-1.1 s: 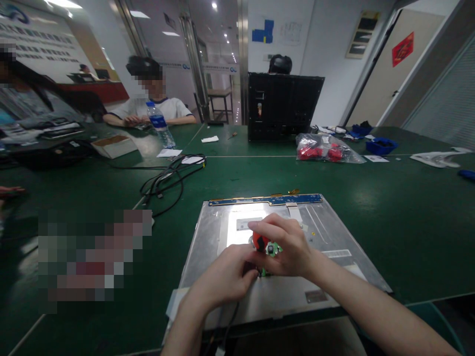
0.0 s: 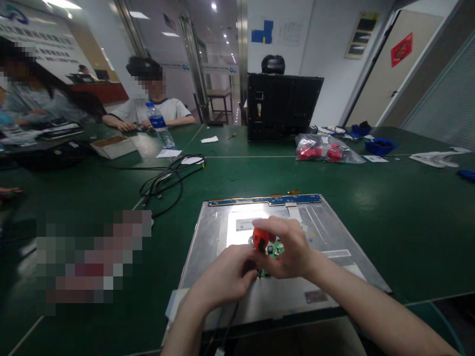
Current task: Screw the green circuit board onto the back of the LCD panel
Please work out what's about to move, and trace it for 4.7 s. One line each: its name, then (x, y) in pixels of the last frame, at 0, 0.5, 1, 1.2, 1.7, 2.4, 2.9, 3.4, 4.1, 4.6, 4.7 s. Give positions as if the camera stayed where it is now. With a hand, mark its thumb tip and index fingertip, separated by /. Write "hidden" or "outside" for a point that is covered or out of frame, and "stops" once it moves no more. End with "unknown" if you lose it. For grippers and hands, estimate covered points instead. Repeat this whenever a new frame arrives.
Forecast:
right hand: (251, 256)/(250, 229) (257, 257)/(249, 227) (259, 250)/(253, 221) (261, 252)/(253, 228) (253, 249)/(246, 227) (260, 247)/(252, 223) (253, 253)/(249, 231) (256, 248)/(254, 225) (259, 246)/(255, 225) stops

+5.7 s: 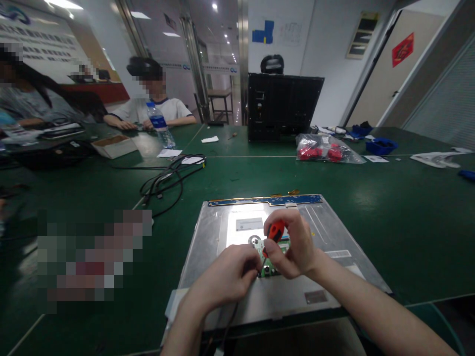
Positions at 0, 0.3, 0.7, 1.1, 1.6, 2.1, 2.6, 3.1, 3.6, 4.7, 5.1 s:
orange and black screwdriver: (274, 235) (274, 234) (265, 236) (272, 235) (265, 232) (270, 247) (266, 237) (270, 229) (269, 231) (274, 231) (273, 234)
right hand: (268, 244)/(266, 228) (260, 240)/(271, 221) (262, 240)/(258, 225) (266, 242)/(265, 227) (263, 227)/(262, 215) (279, 267)/(263, 245) (274, 222)/(261, 227) (280, 209)/(263, 230) (275, 214)/(262, 234) (281, 212)/(267, 232) (281, 215)/(268, 238)

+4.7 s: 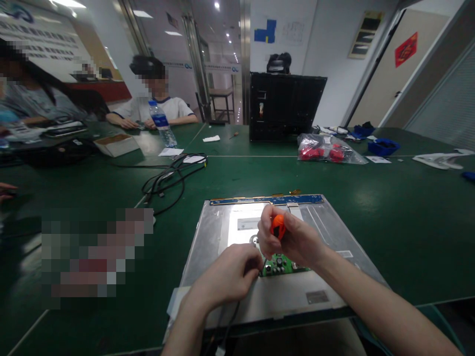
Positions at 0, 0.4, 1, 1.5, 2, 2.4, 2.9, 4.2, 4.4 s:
right hand: (284, 212)/(270, 231) (284, 215)/(271, 237) (282, 216)/(268, 227) (280, 208)/(261, 227) (290, 201)/(266, 228) (277, 217)/(262, 229) (281, 214)/(265, 228) (282, 220)/(264, 234) (280, 217)/(261, 226)

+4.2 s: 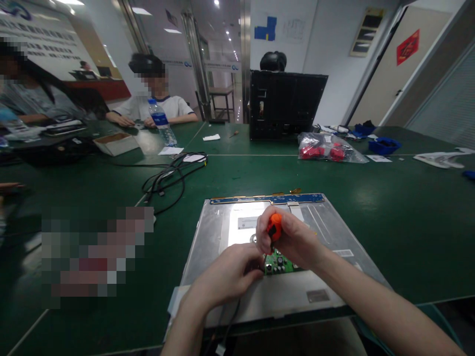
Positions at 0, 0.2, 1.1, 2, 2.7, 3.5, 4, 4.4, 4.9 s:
orange and black screwdriver: (274, 231) (273, 231) (273, 232) (270, 233) (269, 234) (264, 238) (264, 236) stops
right hand: (283, 219)/(265, 233) (281, 216)/(262, 225) (280, 226)/(261, 230) (258, 257)/(262, 231) (258, 251)/(253, 238) (260, 253)/(247, 222) (256, 248)/(254, 220) (250, 255)/(256, 224) (257, 247)/(261, 221)

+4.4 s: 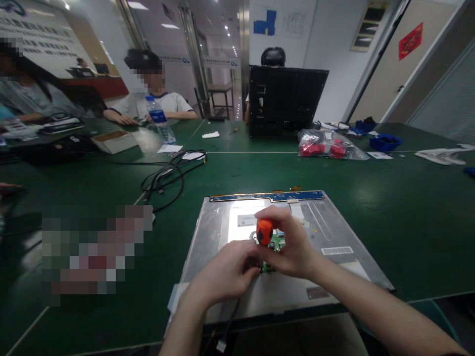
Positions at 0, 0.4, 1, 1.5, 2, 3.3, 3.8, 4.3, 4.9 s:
right hand: (249, 253)/(255, 221) (256, 244)/(260, 218) (267, 247)/(261, 216) (258, 241)/(253, 219) (267, 243)/(257, 219) (254, 249)/(261, 225) (256, 246)/(264, 221) (253, 250)/(262, 223) (261, 248)/(259, 222)

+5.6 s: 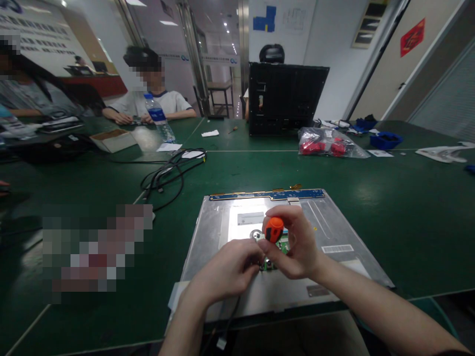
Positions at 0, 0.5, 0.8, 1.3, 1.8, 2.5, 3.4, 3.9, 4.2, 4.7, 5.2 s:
orange and black screwdriver: (272, 232) (276, 228) (295, 192) (317, 185) (311, 185) (316, 186) (317, 189) (318, 188) (318, 188) (317, 189) (316, 185)
left hand: (256, 268)/(260, 271) (253, 270)/(260, 269) (253, 264)/(259, 264) (257, 243)/(256, 251) (297, 218)/(300, 220) (292, 217)/(295, 220) (301, 232)/(301, 232) stops
right hand: (261, 245)/(266, 218) (264, 239)/(270, 215) (290, 182)/(303, 168) (313, 168)/(321, 176) (315, 170)/(312, 174) (321, 170)/(324, 179) (322, 175)/(323, 182) (323, 173)/(324, 180) (323, 173)/(323, 180) (322, 173)/(323, 179) (322, 175)/(325, 176)

